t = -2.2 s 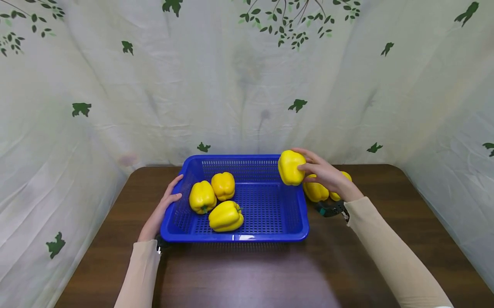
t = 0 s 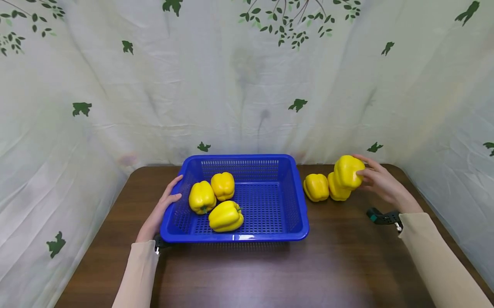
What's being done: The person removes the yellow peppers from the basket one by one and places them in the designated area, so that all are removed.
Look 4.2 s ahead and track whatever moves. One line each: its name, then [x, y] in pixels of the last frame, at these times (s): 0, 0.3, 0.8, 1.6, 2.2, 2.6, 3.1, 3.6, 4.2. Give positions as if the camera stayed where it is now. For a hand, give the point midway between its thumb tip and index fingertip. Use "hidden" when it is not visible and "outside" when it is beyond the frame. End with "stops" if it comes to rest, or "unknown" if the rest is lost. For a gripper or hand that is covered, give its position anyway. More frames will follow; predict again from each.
yellow bell pepper: [349, 172] [357, 172] [365, 174] [367, 185] stops
right hand: [348, 162] [355, 162] [364, 162] [364, 175] [361, 177] [360, 177] [366, 174] [369, 167] [343, 168]

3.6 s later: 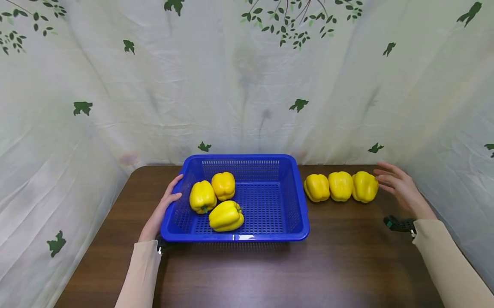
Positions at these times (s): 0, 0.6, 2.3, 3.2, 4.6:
right hand: [370, 167] [343, 168] [283, 172] [256, 179] [229, 202]

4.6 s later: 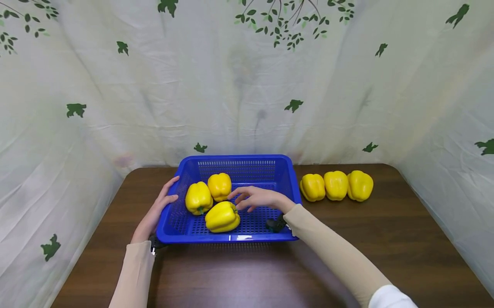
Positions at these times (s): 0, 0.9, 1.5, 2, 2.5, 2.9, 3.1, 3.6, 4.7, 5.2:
long yellow bell pepper: [222, 217] [221, 218] [228, 207] [235, 196] [246, 190] [255, 186] [260, 185] [270, 182] [300, 175] [309, 178]
right hand: [225, 203] [215, 209] [220, 196] [229, 183] [235, 178] [247, 174] [251, 172] [262, 169] [293, 162] [302, 166]

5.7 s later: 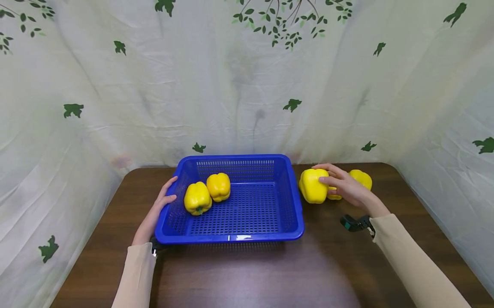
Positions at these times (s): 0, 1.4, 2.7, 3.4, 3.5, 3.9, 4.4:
long yellow bell pepper: [314, 186] [323, 217] stops
right hand: [309, 174] [318, 204] [323, 194] [314, 184] [310, 183] [293, 179] [275, 175]

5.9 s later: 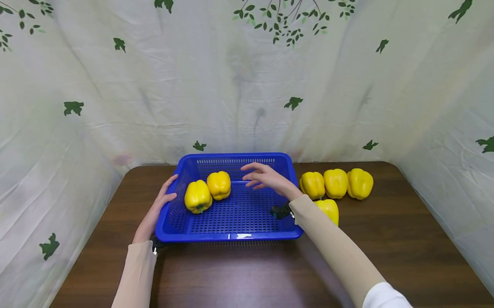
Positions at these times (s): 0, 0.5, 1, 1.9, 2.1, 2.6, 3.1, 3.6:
golden yellow bell pepper: [218, 185] [218, 185] [218, 185] [223, 187] [224, 187] [226, 188] [232, 178] [239, 173]
right hand: [237, 173] [226, 176] [217, 177] [217, 179] [219, 179] [220, 181] [226, 172] [234, 166]

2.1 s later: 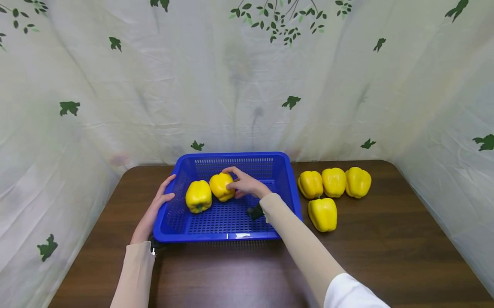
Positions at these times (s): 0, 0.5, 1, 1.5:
golden yellow bell pepper: [222, 187] [224, 188] [230, 178] [237, 173]
right hand: [217, 179] [218, 181] [224, 171] [232, 166]

